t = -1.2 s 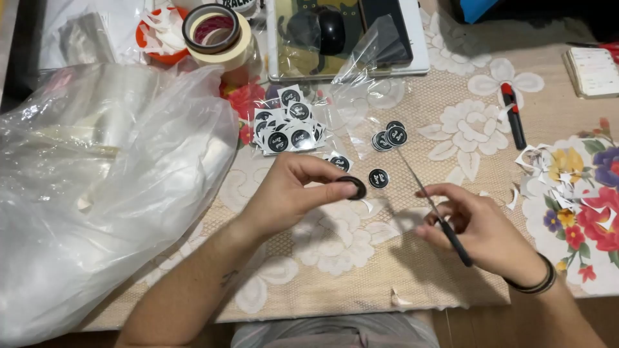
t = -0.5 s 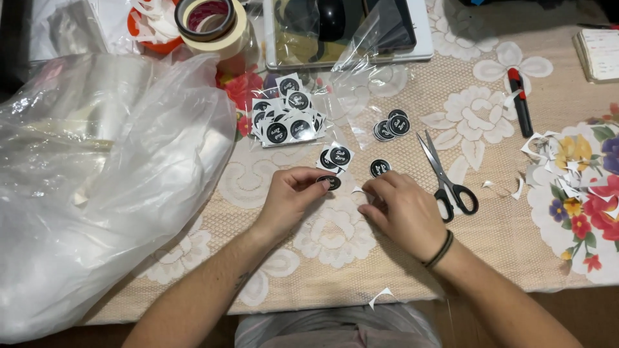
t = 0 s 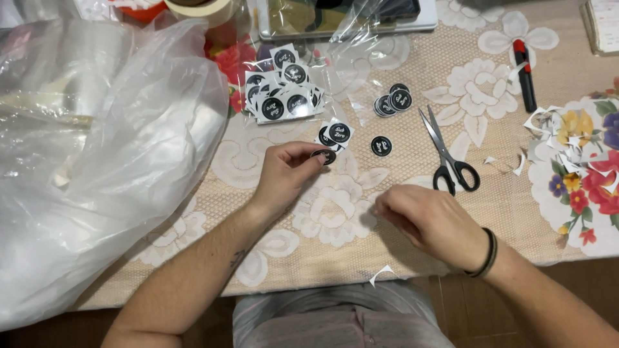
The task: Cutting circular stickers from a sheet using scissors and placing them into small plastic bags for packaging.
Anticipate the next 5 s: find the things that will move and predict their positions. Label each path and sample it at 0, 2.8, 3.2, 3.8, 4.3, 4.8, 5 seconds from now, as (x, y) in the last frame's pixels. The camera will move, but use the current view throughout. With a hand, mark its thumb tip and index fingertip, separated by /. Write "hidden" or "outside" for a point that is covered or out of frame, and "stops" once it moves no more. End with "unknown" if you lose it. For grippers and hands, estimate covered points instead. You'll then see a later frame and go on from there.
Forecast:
round black sticker: (324, 157) (323, 155) (359, 114) (418, 86) (409, 87) (401, 93) (401, 94)
left hand: (330, 157)/(332, 147) (324, 156)/(329, 146) (354, 110)/(359, 100) (391, 17)/outside (376, 5)/outside outside outside
right hand: (384, 211)/(386, 213) (300, 333)/(294, 295) (371, 115)/(384, 88) (430, 83)/(428, 80) (416, 92)/(412, 87) (413, 96)/(407, 90) (411, 96)/(406, 92)

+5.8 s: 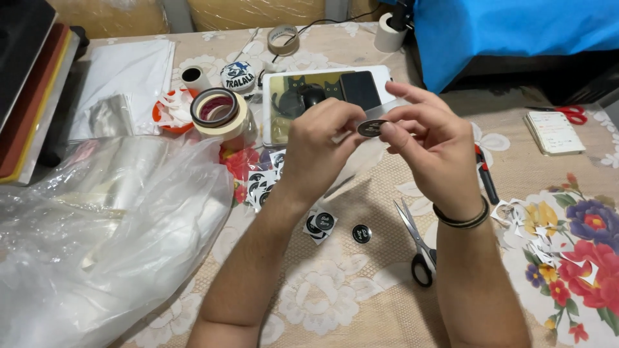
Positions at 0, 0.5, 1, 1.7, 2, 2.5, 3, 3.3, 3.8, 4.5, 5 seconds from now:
round black sticker: (372, 128) (394, 128) (400, 146) (413, 180) (370, 178) (353, 177) (388, 174) (388, 165) hidden hidden hidden
small clear plastic bag of round stickers: (350, 158) (349, 167) (352, 166) (355, 175) (349, 178) (357, 181) (370, 185) (381, 167) (389, 163) (355, 140) (359, 146)
left hand: (371, 130)/(368, 119) (363, 144)/(350, 129) (353, 157)/(343, 155) (372, 187)/(338, 176) (374, 192)/(340, 172) (377, 191)/(318, 189) (334, 222)/(347, 196) (343, 208)/(349, 195) (346, 198)/(340, 196) (326, 175)/(323, 176) (342, 158)/(344, 145)
right hand: (386, 125)/(383, 119) (405, 126)/(406, 124) (412, 139)/(418, 137) (425, 170)/(427, 175) (384, 178)/(385, 176) (376, 177)/(389, 185) (420, 141)/(428, 149) (417, 135)/(423, 141) (423, 132)/(430, 133) (370, 93)/(389, 58) (364, 243)/(370, 223)

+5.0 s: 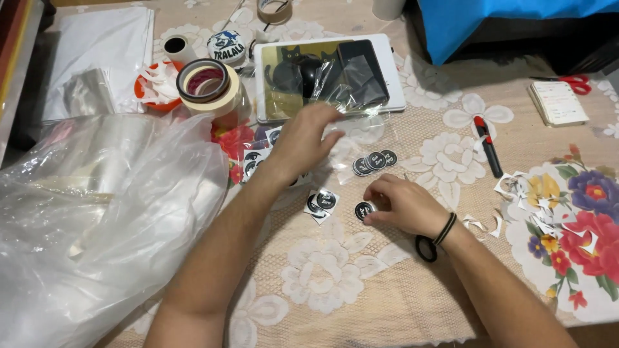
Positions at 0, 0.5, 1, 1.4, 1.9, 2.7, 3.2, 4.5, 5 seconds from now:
round black sticker: (365, 211) (367, 203) (368, 181) (393, 110) (376, 128) (352, 155) hidden (353, 171) (342, 169)
small clear plastic bag of round stickers: (360, 121) (358, 121) (354, 116) (363, 135) (369, 148) (379, 160) (358, 159) (352, 122) (330, 124)
left hand: (341, 135)/(343, 120) (332, 76)/(333, 67) (333, 69)/(339, 75) (360, 113)/(343, 123) (378, 141)/(349, 139) (353, 215)/(344, 158) (339, 202)/(340, 188) (313, 176)/(316, 168) (328, 209)/(318, 192)
right hand: (366, 223)/(371, 202) (362, 211)/(362, 203) (370, 191)/(367, 173) (402, 108)/(389, 109) (392, 128)/(385, 124) (415, 118)/(416, 122) (382, 136)/(391, 132) (374, 40)/(376, 46) (400, 214)/(403, 185)

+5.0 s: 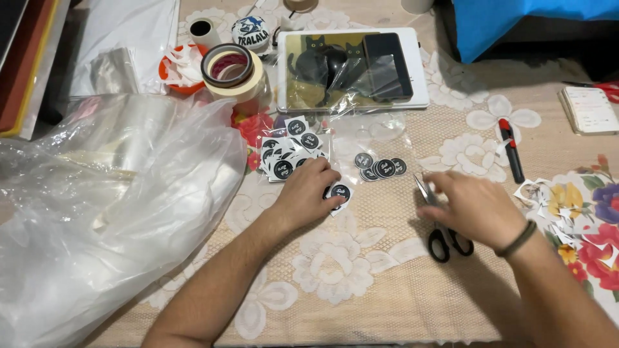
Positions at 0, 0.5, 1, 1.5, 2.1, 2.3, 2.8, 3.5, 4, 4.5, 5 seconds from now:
black-handled scissors: (439, 218) (442, 236) (427, 215) (461, 156) (377, 187) (370, 194) stops
black sticker on square white backing: (339, 193) (336, 197) (354, 209) (388, 157) (350, 146) (348, 154) (352, 161) (350, 159) (347, 156) (353, 161) (345, 160)
left hand: (345, 201)/(336, 183) (336, 194)/(338, 186) (359, 205)/(366, 171) (398, 163)/(397, 144) (374, 148)/(363, 180) (374, 152)/(360, 191) (378, 156)/(362, 198) (376, 154)/(360, 194) (375, 153)/(361, 191) (380, 162)/(374, 180) (376, 162)/(368, 180)
right hand: (418, 211)/(423, 183) (450, 259)/(452, 228) (400, 240)/(414, 215) (396, 178)/(424, 172) (348, 220)/(365, 208) (347, 218)/(364, 218) (352, 214)/(367, 213) (351, 212)/(364, 206) (351, 208)/(372, 212) stops

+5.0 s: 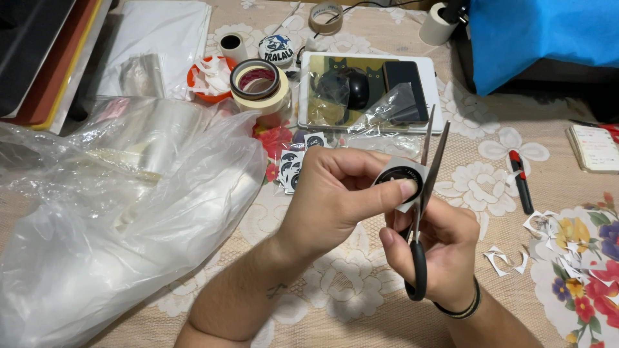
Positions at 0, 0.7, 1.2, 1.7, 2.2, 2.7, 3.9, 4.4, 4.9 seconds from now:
black sticker on square white backing: (399, 184) (398, 189) (388, 190) (411, 181) (406, 180) (409, 186) (398, 185) (398, 192) (392, 197)
left hand: (416, 186)/(407, 203) (413, 190)/(405, 201) (402, 197)/(400, 198) (422, 187)/(431, 171) (414, 176)/(416, 182) (418, 183)/(423, 172) (411, 185)/(412, 178) (413, 193)/(414, 188) (406, 199)/(408, 187)
right hand: (383, 230)/(400, 233) (382, 232)/(403, 234) (384, 240)/(401, 243) (390, 228)/(409, 237) (384, 226)/(397, 225) (389, 226)/(400, 222) (390, 234)/(408, 240) (391, 237)/(408, 241) (391, 243)/(405, 246)

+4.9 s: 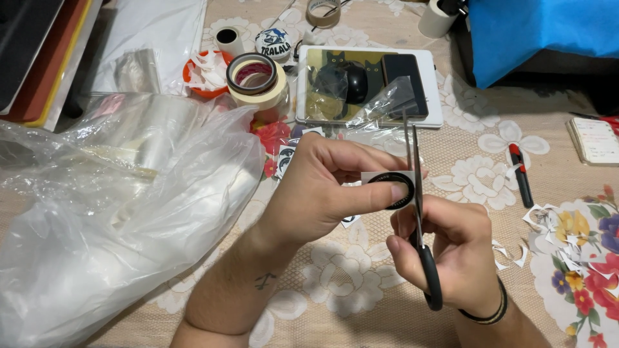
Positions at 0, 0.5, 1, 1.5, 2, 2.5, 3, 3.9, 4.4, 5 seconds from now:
black-handled scissors: (419, 220) (427, 219) (425, 207) (425, 205) (423, 210) (421, 213) (424, 217) (432, 206) (433, 211) (440, 218)
black sticker on square white backing: (390, 190) (396, 185) (403, 176) (402, 174) (396, 176) (394, 177) (395, 186) (406, 170) (406, 177) (405, 180)
left hand: (404, 192)/(406, 181) (411, 191)/(416, 167) (415, 174)/(417, 175) (412, 172)/(415, 170) (410, 177)/(414, 169) (407, 180)/(406, 172) (408, 190)/(409, 184) (413, 171)/(418, 147) (416, 176)/(418, 167) (417, 184)/(422, 167)
right hand: (389, 237)/(404, 241) (395, 235)/(410, 241) (390, 222)/(401, 218) (389, 221)/(405, 221) (392, 227)/(403, 230) (390, 231)/(402, 234) (395, 236)/(409, 241) (400, 223)/(411, 224) (400, 227)/(415, 230) (410, 236)/(425, 241)

